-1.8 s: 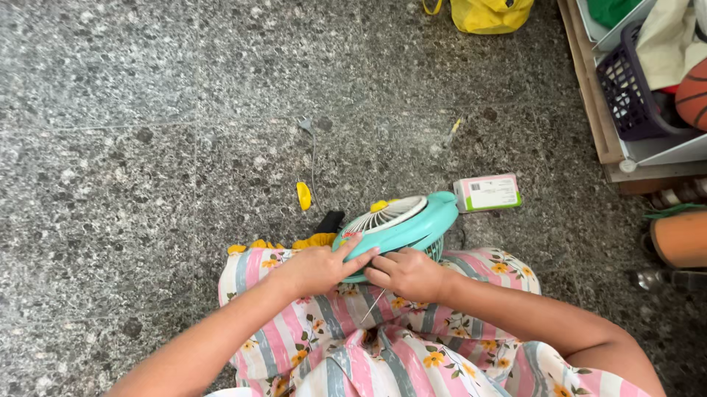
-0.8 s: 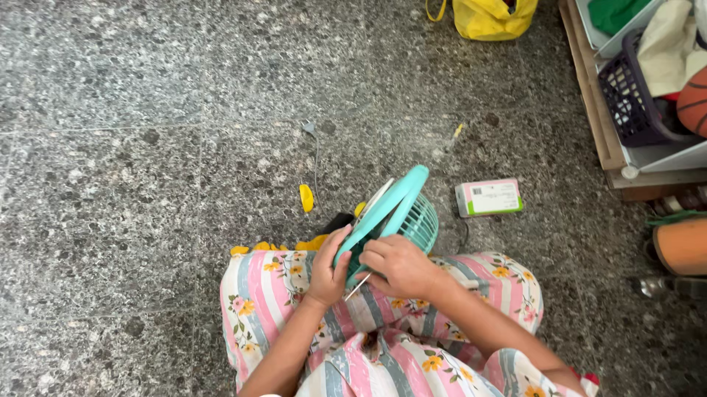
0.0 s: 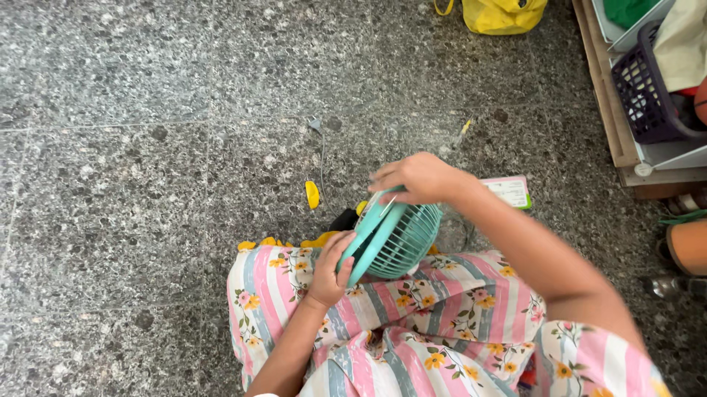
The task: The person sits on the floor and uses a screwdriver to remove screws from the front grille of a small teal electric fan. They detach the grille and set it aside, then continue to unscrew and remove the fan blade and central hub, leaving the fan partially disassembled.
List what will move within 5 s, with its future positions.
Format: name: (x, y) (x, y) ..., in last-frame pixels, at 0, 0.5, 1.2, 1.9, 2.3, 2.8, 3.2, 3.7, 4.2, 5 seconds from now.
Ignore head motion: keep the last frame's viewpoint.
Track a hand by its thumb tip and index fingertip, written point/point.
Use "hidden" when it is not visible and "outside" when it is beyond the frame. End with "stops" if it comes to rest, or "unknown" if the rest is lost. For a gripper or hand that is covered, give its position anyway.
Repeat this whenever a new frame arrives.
screwdriver with long bare metal shaft: (395, 190) (390, 207) (384, 229) (383, 219) (381, 212) (380, 208) (435, 190) (439, 197) hidden hidden
left hand: (350, 257)/(352, 235) (350, 261)/(348, 239) (386, 234)/(372, 220) (398, 226)/(379, 210) (378, 213)/(374, 207) (375, 214)/(374, 206) (367, 220)/(366, 203) (373, 227)/(376, 198) (376, 221)/(373, 191) (392, 206)/(384, 196)
right hand: (385, 206)/(373, 192) (374, 219)/(383, 202) (380, 218)/(390, 208) (387, 210)/(399, 204) (386, 207)/(395, 199) (384, 210)/(394, 206) (430, 200)/(441, 184) (439, 195)/(440, 188) (410, 190)/(412, 176) (408, 193)/(410, 179)

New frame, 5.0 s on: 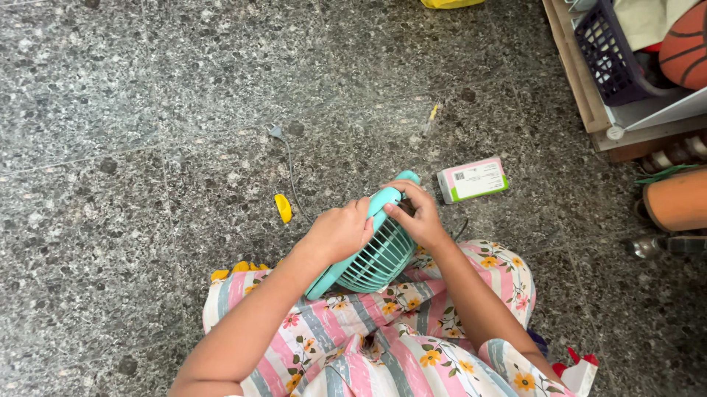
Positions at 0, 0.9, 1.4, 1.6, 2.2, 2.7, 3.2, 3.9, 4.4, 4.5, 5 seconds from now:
small teal electric fan: (373, 240) (373, 233) (374, 234) (375, 236) (374, 239) (371, 238) (370, 235) (369, 220) stops
screwdriver with long bare metal shaft: hidden (421, 224) (415, 224) (414, 226) (423, 238) (407, 222) (404, 210) (401, 183) (421, 195) (416, 197) (426, 213)
left hand: (371, 221)/(361, 211) (368, 206)/(359, 198) (371, 210)/(364, 199) (371, 213)/(367, 197) (373, 216)/(369, 199) (371, 212)/(367, 194) (371, 207)/(366, 193) (364, 176)/(358, 172) (357, 182)/(356, 169) stops
right hand: (384, 207)/(385, 190) (424, 227)/(420, 222) (422, 227)/(419, 224) (415, 231)/(411, 226) (420, 225)/(409, 233) (410, 222)/(412, 219) (406, 209)/(405, 204) (410, 190)/(406, 179) (433, 206)/(422, 190) (427, 212)/(415, 196) (426, 219)/(422, 206)

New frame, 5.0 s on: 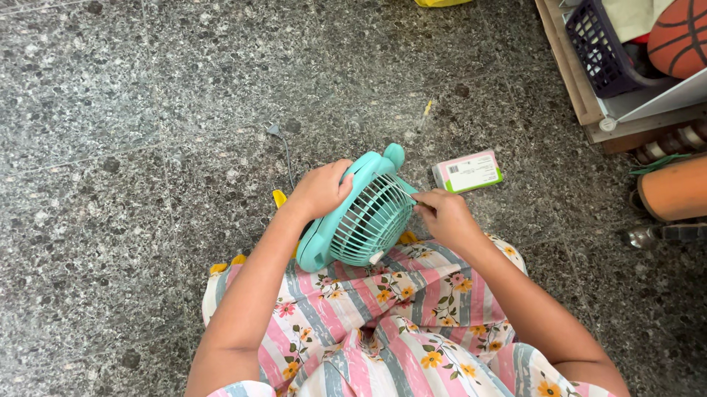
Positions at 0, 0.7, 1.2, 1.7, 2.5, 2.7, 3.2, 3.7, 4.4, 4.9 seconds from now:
small teal electric fan: (360, 214) (363, 215) (359, 213) (358, 214) (359, 214) (362, 213) (364, 211) (368, 223) (369, 207) (375, 214)
screwdriver with long bare metal shaft: (418, 203) (412, 192) (405, 199) (412, 203) (396, 185) (405, 188) (414, 188) (388, 191) (420, 119) hidden
clear-handled screwdriver with yellow neck: (426, 111) (426, 111) (426, 111) (426, 111) (426, 111) (426, 111) (426, 111) (426, 111) (428, 112) (444, 151)
left hand: (351, 177)/(350, 164) (358, 180)/(356, 170) (357, 178)/(357, 169) (356, 182)/(359, 171) (359, 173)/(357, 166) (360, 175)/(358, 162) (358, 172)/(357, 162) (367, 191)/(363, 173) (354, 183)/(355, 161) (373, 194)/(370, 172)
right hand: (418, 209)/(413, 196) (420, 207)/(413, 192) (409, 210)/(398, 199) (409, 210)/(405, 196) (402, 198)/(399, 184) (408, 194)/(395, 191) (425, 194)/(415, 184) (378, 194)/(375, 173) (415, 118)/(436, 112) (458, 160)/(457, 159)

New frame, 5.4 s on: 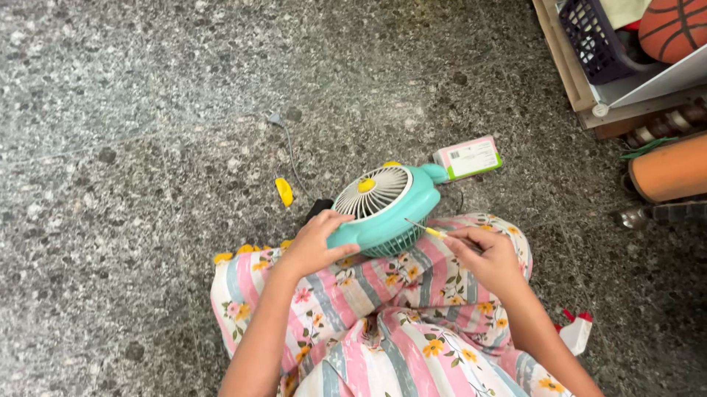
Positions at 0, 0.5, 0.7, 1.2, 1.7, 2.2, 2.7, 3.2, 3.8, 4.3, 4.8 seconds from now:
small teal electric fan: (384, 207) (382, 212) (379, 218) (379, 218) (379, 218) (379, 218) (379, 218) (375, 209) (374, 221) (366, 221) (375, 226)
screwdriver with long bare metal shaft: hidden hidden (470, 247) (452, 302) (445, 340) (436, 387) (423, 332) (467, 188) (405, 221) (383, 201) (361, 195)
clear-handled screwdriver with yellow neck: (440, 235) (462, 243) (432, 262) (409, 295) (404, 325) (399, 354) (397, 302) (456, 193) (441, 193) stops
left hand: (356, 250)/(352, 219) (368, 238)/(363, 218) (405, 237)/(419, 230) (390, 261)/(413, 279) (400, 278)/(402, 289) (395, 361)/(386, 371) (382, 315)/(381, 315) (327, 259)/(328, 224) (331, 233)/(337, 224) (332, 233)/(335, 219) (344, 240)/(336, 213)
right hand: (451, 245)/(449, 240) (474, 239)/(455, 246) (441, 249)/(424, 262) (418, 286)/(405, 287) (431, 306)/(407, 283) (414, 360)/(422, 342) (416, 302)/(414, 297) (461, 195)/(462, 201) (428, 234)/(413, 220) (388, 214)/(386, 199) (369, 221)/(366, 199)

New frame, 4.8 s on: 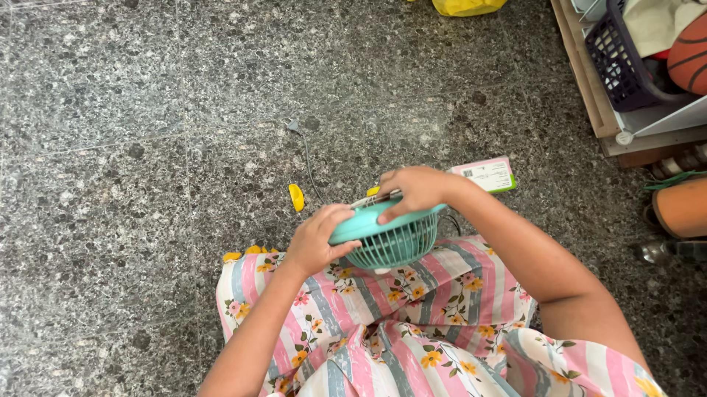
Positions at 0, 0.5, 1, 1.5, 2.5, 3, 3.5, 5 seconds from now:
small teal electric fan: (389, 229) (386, 236) (388, 223) (395, 221) (394, 219) (387, 216) (390, 215) (381, 200)
screwdriver with long bare metal shaft: (378, 197) (378, 209) (410, 240) (399, 269) (413, 279) (406, 232) (436, 200) (392, 180)
left hand: (357, 241)/(351, 214) (365, 259)/(367, 216) (367, 248)/(370, 201) (379, 261)/(370, 226) (369, 245)/(362, 216) (368, 246)/(360, 217) (368, 248)/(359, 219) (374, 202)/(361, 182)
right hand: (383, 224)/(382, 202) (385, 246)/(383, 221) (416, 236)/(415, 240) (397, 262)/(411, 251) (409, 276)/(419, 264) (422, 247)/(413, 231) (450, 208)/(444, 201) (408, 188)/(403, 182)

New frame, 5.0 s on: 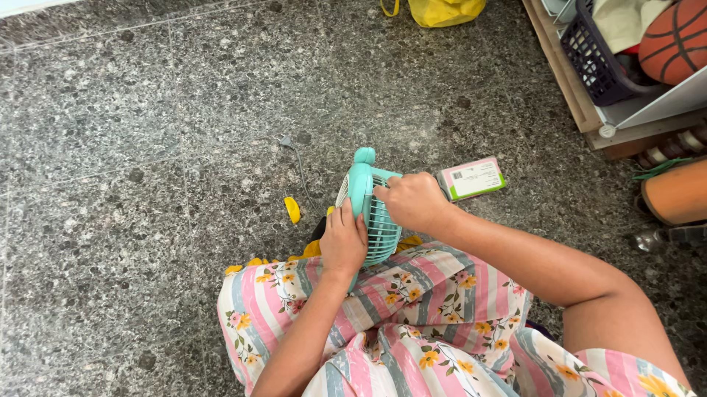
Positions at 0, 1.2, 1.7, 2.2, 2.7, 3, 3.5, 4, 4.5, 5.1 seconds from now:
small teal electric fan: (368, 215) (367, 222) (368, 217) (369, 215) (369, 216) (371, 216) (367, 209) (374, 214) (349, 210) (349, 208)
screwdriver with long bare metal shaft: (376, 195) (371, 193) (365, 195) (366, 192) (369, 189) (374, 196) (370, 201) (398, 208) (362, 186) (358, 190)
left hand: (361, 217)/(347, 199) (360, 204)/(347, 187) (352, 199)/(342, 188) (353, 197)/(344, 185) (357, 196)/(348, 180) (359, 211)/(339, 201) (357, 199)/(342, 199) (355, 203)/(342, 202) (318, 189)/(313, 192) (323, 187)/(317, 191)
right hand: (392, 202)/(387, 196) (384, 199)/(379, 196) (377, 200)/(371, 195) (380, 200)/(374, 193) (379, 189)/(374, 188) (383, 200)/(385, 201) (381, 208)/(379, 205) (409, 223)/(405, 215) (372, 192)/(368, 188) (362, 193)/(358, 189)

